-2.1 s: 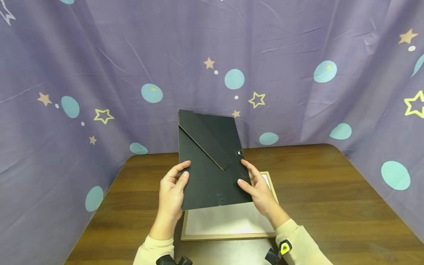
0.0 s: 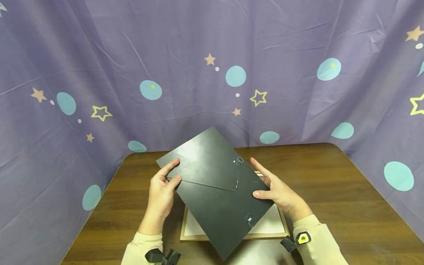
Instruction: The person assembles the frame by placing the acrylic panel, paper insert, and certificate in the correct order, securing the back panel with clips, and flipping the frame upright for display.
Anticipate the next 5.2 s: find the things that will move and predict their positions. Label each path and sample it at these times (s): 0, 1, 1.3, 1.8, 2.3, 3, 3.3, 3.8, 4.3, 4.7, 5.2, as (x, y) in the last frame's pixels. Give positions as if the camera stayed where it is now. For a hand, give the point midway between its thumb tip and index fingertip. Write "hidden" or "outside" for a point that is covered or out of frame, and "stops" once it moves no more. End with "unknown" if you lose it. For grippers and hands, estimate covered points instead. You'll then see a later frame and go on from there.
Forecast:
black back panel with stand: (216, 188) (226, 164) (233, 168) (233, 190) (235, 202) (236, 207) (233, 203) stops
left hand: (174, 168) (174, 166) (183, 173) (186, 203) (187, 224) (190, 230) (187, 227) (188, 223) stops
right hand: (248, 177) (265, 159) (271, 159) (267, 177) (269, 194) (267, 196) (264, 193) (262, 192) (262, 193) stops

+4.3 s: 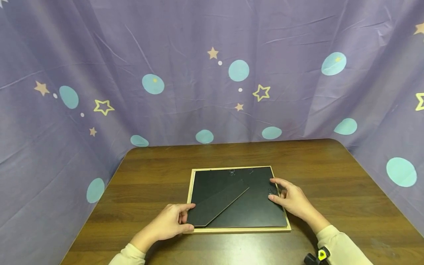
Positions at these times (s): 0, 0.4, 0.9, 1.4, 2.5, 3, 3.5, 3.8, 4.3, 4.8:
left hand: (190, 217) (191, 217) (191, 217) (193, 210) (192, 212) (216, 210) (223, 220) unknown
right hand: (264, 188) (265, 189) (264, 191) (264, 193) (265, 196) (265, 196) (265, 197) (262, 193) (231, 179) (233, 180)

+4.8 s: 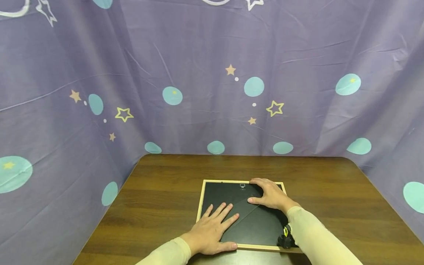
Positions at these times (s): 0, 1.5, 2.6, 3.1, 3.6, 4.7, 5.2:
right hand: (244, 191) (246, 182) (246, 184) (246, 183) (248, 191) unknown

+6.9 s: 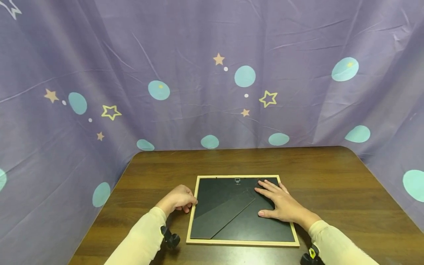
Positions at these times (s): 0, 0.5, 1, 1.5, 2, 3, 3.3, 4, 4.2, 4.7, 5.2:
left hand: (189, 204) (190, 193) (207, 180) (212, 182) (211, 183) (213, 185) (213, 184) (196, 197) (194, 208) (196, 216) (196, 217)
right hand: (252, 201) (252, 200) (251, 200) (222, 187) (218, 183) (218, 183) (219, 183) (254, 186) (274, 198) (279, 212) (277, 213)

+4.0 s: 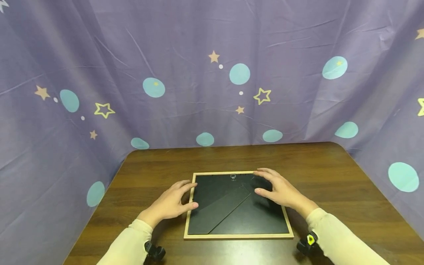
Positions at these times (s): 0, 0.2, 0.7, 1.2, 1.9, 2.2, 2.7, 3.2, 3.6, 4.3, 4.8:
black back panel with stand: (237, 202) (237, 202) (237, 202) (236, 202) (237, 199) (237, 193) (236, 186) (238, 184) (237, 181) (236, 175) (238, 174)
wooden picture frame: (237, 203) (237, 203) (237, 203) (236, 203) (237, 199) (237, 194) (236, 186) (238, 185) (237, 181) (236, 176) (238, 174)
left hand: (193, 194) (191, 204) (193, 213) (193, 214) (194, 211) (194, 207) (193, 201) (194, 201) (195, 198) (194, 196) (192, 194)
right hand: (250, 182) (269, 193) (274, 207) (272, 207) (273, 205) (273, 202) (271, 196) (272, 193) (270, 191) stops

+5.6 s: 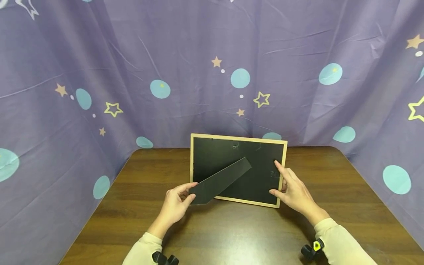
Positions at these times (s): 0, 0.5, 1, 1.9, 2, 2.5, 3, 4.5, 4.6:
black back panel with stand: (237, 171) (238, 169) (235, 170) (234, 172) (234, 172) (235, 171) (236, 171) (229, 168) (228, 168)
wooden picture frame: (237, 171) (238, 169) (235, 170) (234, 172) (234, 172) (235, 170) (236, 171) (229, 166) (228, 167)
left hand: (191, 190) (191, 188) (188, 189) (187, 194) (186, 194) (188, 196) (190, 200) (204, 199) (215, 204)
right hand: (269, 178) (268, 178) (264, 184) (271, 162) (269, 165) (269, 167) (269, 171) (255, 175) (255, 175)

